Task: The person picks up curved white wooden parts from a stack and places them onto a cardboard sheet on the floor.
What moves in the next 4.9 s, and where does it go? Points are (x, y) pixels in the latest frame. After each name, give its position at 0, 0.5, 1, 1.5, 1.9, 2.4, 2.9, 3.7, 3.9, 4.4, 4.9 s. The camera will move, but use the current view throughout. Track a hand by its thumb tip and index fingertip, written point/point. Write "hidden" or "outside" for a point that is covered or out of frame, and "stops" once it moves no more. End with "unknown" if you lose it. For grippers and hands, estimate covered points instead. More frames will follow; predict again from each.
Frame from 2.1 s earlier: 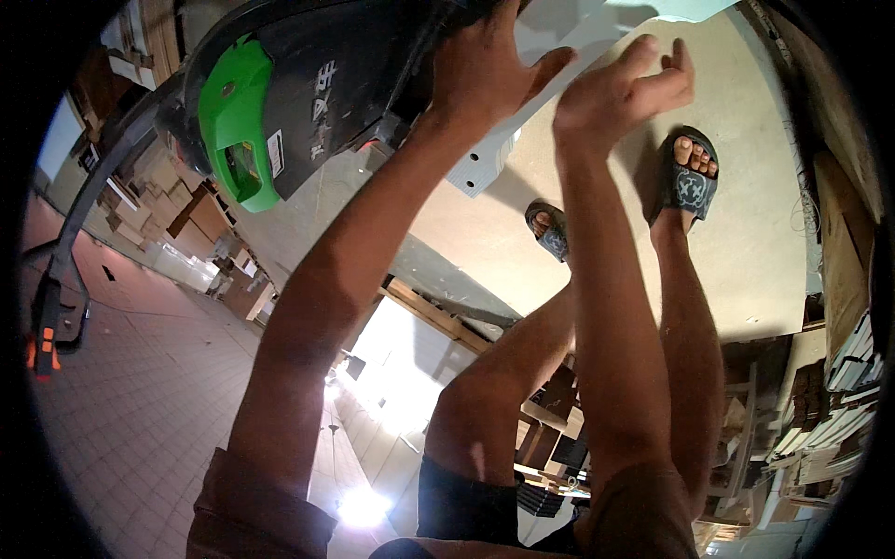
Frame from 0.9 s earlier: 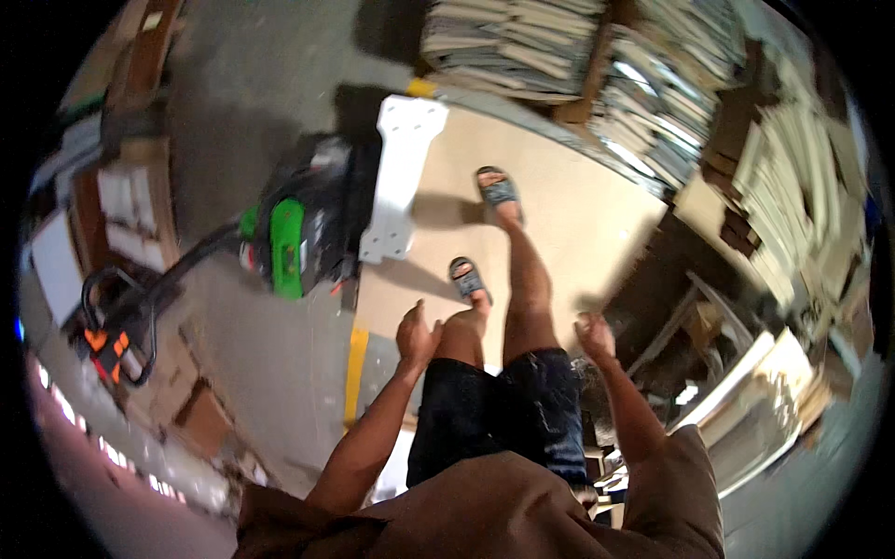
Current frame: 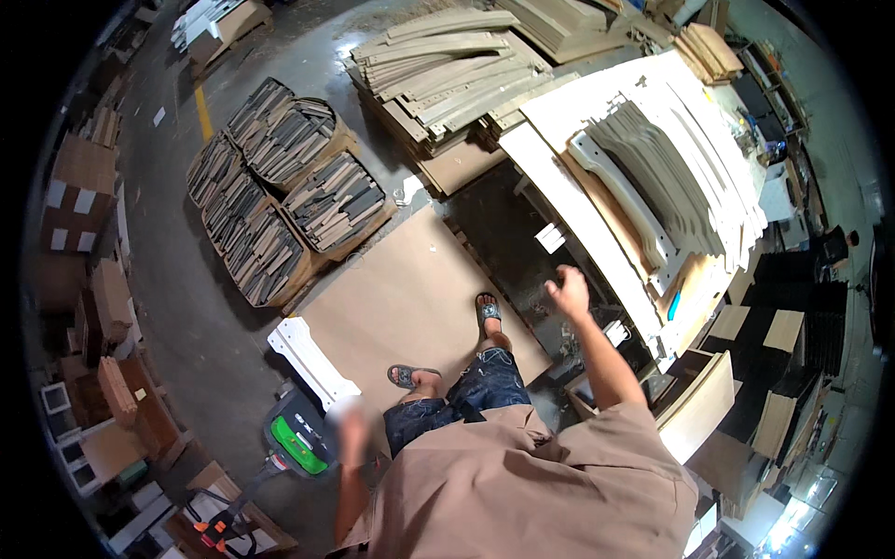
bundle of curved white wooden parts: (625, 207) (625, 207) (641, 205) (627, 203) (617, 200) (603, 197) (605, 208) (503, 272) (484, 304) (405, 356) (314, 346)
left hand: (360, 414)/(359, 408) (444, 376)/(433, 370) (511, 311)/(503, 308) (621, 201)/(596, 201) (632, 214)/(625, 219) (619, 210)/(604, 211) (610, 211)/(607, 213) (461, 308)/(461, 304) (434, 373)/(432, 364) (400, 437)/(389, 437) (352, 382)/(320, 384)
right hand: (550, 283)/(561, 268) (617, 202)/(632, 190) (624, 192)/(626, 189) (622, 175)/(622, 169) (617, 187)/(614, 188) (608, 197)/(606, 195) (638, 240)/(621, 244) (551, 246)/(540, 245) (524, 264)/(512, 264) (406, 330)/(399, 329) (328, 382)/(331, 367)

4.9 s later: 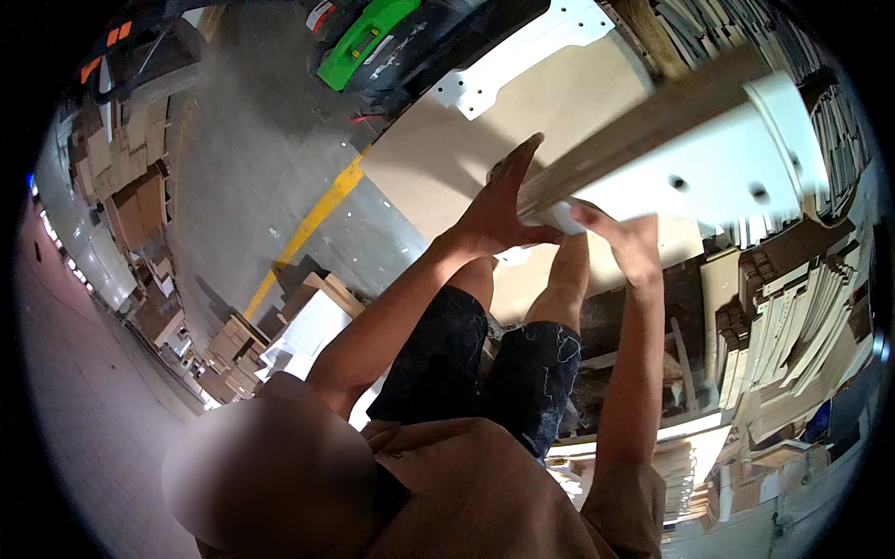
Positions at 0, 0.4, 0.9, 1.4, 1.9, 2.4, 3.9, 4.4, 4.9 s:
bundle of curved white wooden parts: (629, 168) (471, 129) (531, 147) (553, 132) (566, 100) (554, 93) (555, 99) (546, 101) (542, 99)
left hand: (565, 246)/(536, 140) (535, 184)/(515, 143) (522, 163)/(526, 147) (541, 133)/(547, 130) (549, 105)/(556, 105) (545, 96)/(551, 99) (498, 135)/(491, 134) (490, 132)/(486, 134) (473, 130)/(478, 135)
right hand: (575, 215)/(584, 189) (488, 174)/(480, 91) (525, 163)/(528, 136) (581, 123)/(586, 120) (586, 89)/(585, 90) (573, 78)/(576, 79) (633, 53)/(644, 50) (612, 57)/(616, 44) (607, 47)/(611, 44)

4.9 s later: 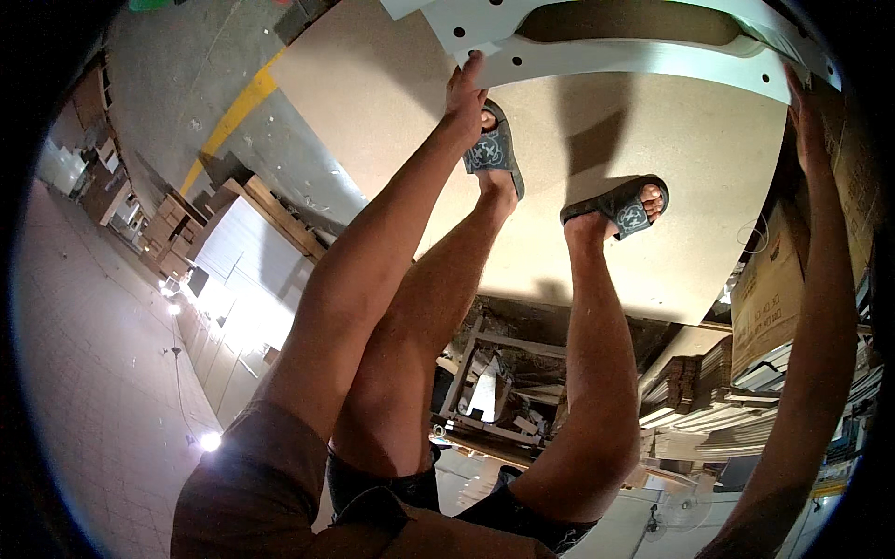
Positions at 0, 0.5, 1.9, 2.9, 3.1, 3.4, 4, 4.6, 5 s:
bundle of curved white wooden parts: (636, 59) (636, 59) (638, 59) (658, 62) (645, 58) (644, 65) (660, 67) stops
left hand: (469, 55)/(480, 58) (424, 70)/(474, 61) (493, 56)/(478, 56) (511, 66)/(484, 47) (505, 65)/(483, 47) (521, 64)/(490, 49) (503, 83)/(480, 59) (466, 4)/outside (470, 5)/outside
right hand: (797, 79)/(792, 68) (716, 102)/(670, 83) (797, 85)/(803, 78) (788, 66)/(795, 54) (791, 71)/(788, 51) (800, 76)/(794, 65) (818, 104)/(820, 94) (537, 176)/(557, 148) (573, 301)/(576, 252)

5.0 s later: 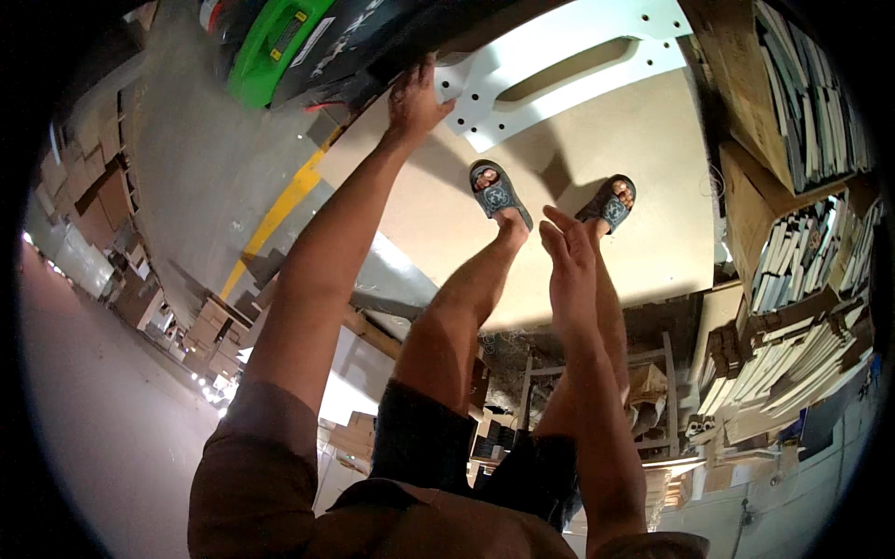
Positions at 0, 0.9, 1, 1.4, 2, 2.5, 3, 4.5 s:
stack of curved white wooden parts: (538, 32) (507, 35) (506, 42) (517, 35) (521, 34) (500, 44) (486, 53) (546, 42)
left hand: (454, 101)/(431, 55) outside outside outside outside outside (540, 29)/(515, 31) (437, 89)/(434, 99)
right hand: (547, 225)/(547, 211) (610, 54)/(610, 58) (653, 49)/(646, 42) (653, 25)/(642, 33) (664, 62)/(651, 69) (656, 70)/(659, 84) (575, 66)/(543, 67) outside

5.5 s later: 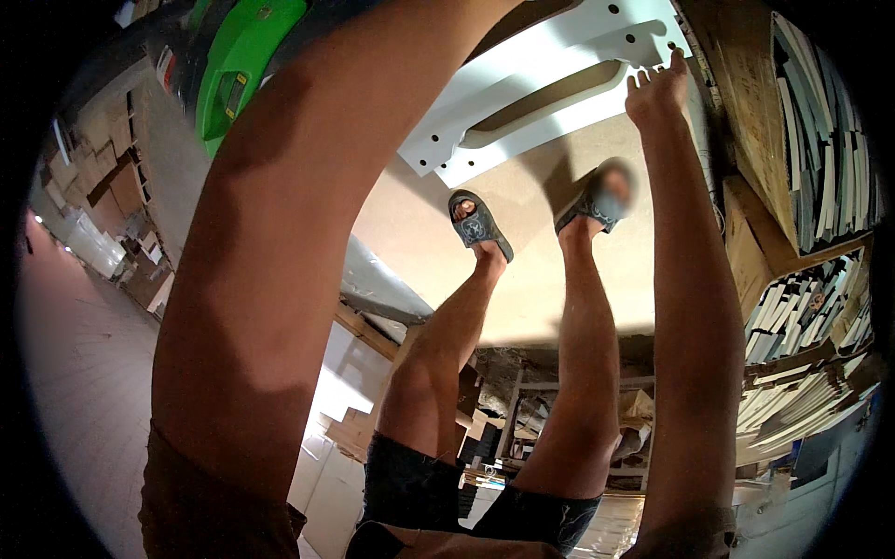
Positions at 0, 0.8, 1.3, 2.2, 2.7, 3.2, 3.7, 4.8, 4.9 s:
stack of curved white wooden parts: (510, 59) (493, 61) (499, 77) stops
small bundle of curved white wooden parts: hidden hidden hidden (586, 518) (586, 518) (588, 522) (587, 521) (544, 539) (543, 542)
thick bundle of curved white wooden parts: hidden hidden hidden (583, 530) (583, 530) (587, 533) (588, 531) (559, 553) (559, 558)
left hand: outside outside (409, 287)/(407, 274) (382, 343)/(378, 318) (555, 482)/(559, 468) (545, 479)/(547, 469) (544, 483)/(545, 472) (567, 536)/(581, 512) (566, 542)/(583, 517)
right hand: (678, 53)/(662, 68) (658, 111)/(654, 109) (619, 385)/(619, 377) (494, 458)/(493, 450) (572, 545)/(571, 554) (574, 535)/(581, 541) (574, 533)/(577, 536) (565, 544)/(573, 545) (565, 546)/(574, 548)

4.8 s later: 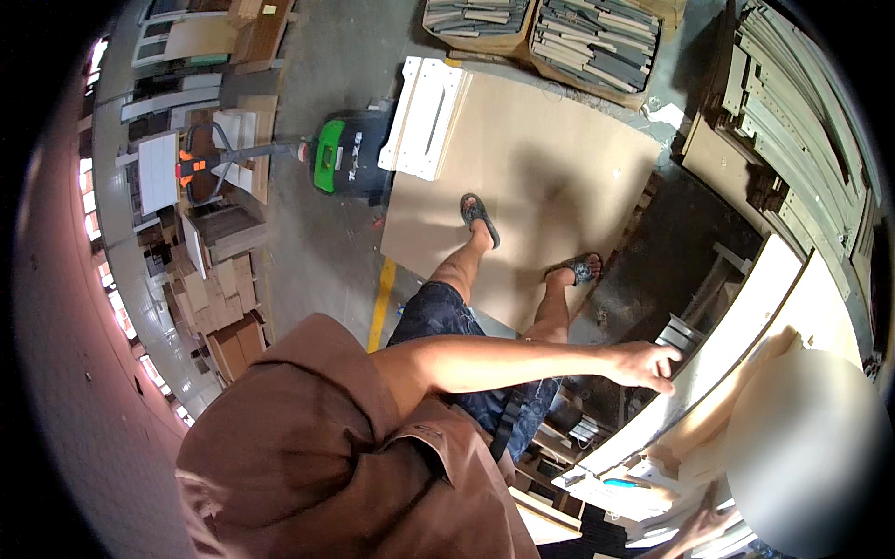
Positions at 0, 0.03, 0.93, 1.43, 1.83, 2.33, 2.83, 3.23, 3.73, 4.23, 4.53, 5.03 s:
small bundle of curved white wooden parts: (692, 520) (688, 519) (627, 294) (601, 287) (533, 241) (439, 205) (384, 176) (392, 140) (436, 147) (448, 146) (449, 125) (456, 113)
thick bundle of curved white wooden parts: (727, 534) (727, 536) (665, 294) (649, 289) (569, 233) (450, 182) (394, 165) (412, 137) (453, 144) (473, 152) stops
single curved white wooden part: hidden hidden (562, 192) (613, 199) stops
left hand: (667, 393)/(674, 355) (671, 404)/(682, 359) (632, 304)/(641, 297) (599, 274)/(617, 272) (517, 217)/(546, 221) (405, 187)/(427, 186) (358, 156)/(375, 160) (390, 125)/(391, 125) (431, 133)/(430, 128) (442, 141)/(433, 137) (446, 131)/(433, 126) (451, 121)/(437, 113)
right hand: (719, 484)/(738, 488) (716, 479)/(739, 483) (640, 329)/(678, 318) (649, 327)/(669, 315) (562, 268)/(575, 263) (422, 206)/(445, 198) (377, 181)/(389, 165) (396, 154)/(407, 144) (427, 148)/(441, 146) (449, 157)/(454, 155) (455, 154)/(462, 149) (447, 154)/(453, 151)

